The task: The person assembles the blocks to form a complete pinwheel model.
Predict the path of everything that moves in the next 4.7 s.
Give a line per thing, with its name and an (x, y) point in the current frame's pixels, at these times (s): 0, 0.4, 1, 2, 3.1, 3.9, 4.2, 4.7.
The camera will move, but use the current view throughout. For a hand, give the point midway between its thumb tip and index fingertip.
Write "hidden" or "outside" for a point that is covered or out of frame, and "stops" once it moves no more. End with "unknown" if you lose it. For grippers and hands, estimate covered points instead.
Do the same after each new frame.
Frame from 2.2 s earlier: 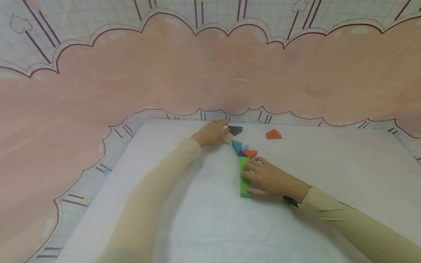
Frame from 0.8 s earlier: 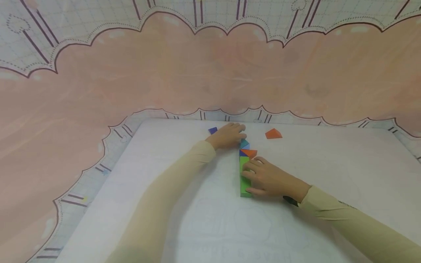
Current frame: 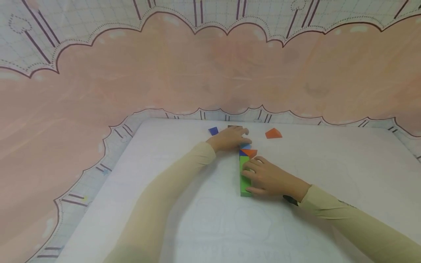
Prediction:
left hand: (243, 144) (243, 145) (241, 144) (240, 145) (239, 145) (220, 138) stops

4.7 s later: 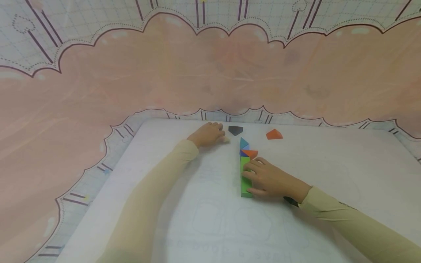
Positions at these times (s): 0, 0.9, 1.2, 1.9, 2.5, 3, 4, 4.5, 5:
beige wooden block: (226, 139) (223, 137) (227, 140) (235, 144) stops
left hand: (220, 138) (216, 136) (222, 141) (229, 149) (230, 149) (229, 150) (227, 128) (231, 127) (232, 127)

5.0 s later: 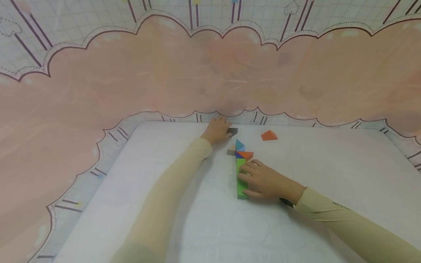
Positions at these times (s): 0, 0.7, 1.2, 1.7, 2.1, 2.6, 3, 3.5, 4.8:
black quadrilateral block: (232, 131) (228, 136) (225, 140) (221, 144) (218, 149) (222, 154) (224, 155) (223, 157) (219, 154)
left hand: (227, 129) (222, 132) (219, 136) (214, 141) (210, 145) (215, 153) (219, 154) (216, 153) (214, 155)

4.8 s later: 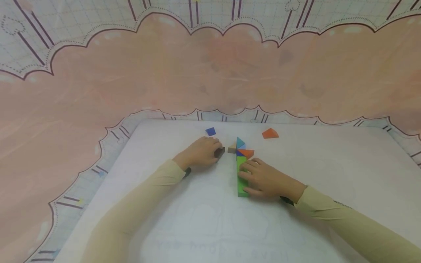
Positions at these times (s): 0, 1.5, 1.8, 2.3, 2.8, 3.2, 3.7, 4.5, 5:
left hand: (215, 153) (226, 146) (227, 147) (228, 147) (229, 149) (228, 148) (228, 146) stops

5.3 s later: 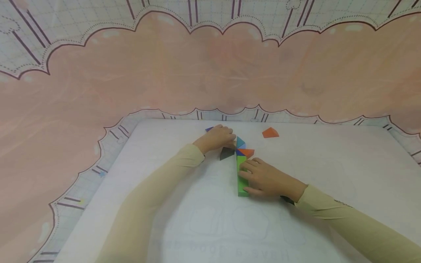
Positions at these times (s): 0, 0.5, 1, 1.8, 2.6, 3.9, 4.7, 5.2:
left hand: (228, 143) (221, 147) (222, 148) (223, 144) (224, 145) (223, 133) (254, 125) (265, 131)

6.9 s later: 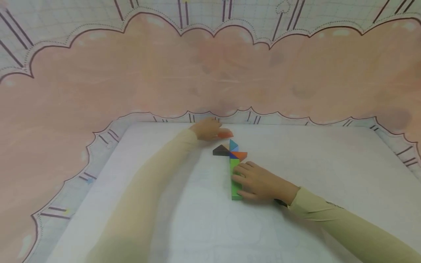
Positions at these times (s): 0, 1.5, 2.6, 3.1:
small dark blue block: hidden (203, 148) (197, 149) (207, 161)
left hand: (219, 134) (198, 148) (193, 147) (201, 159)

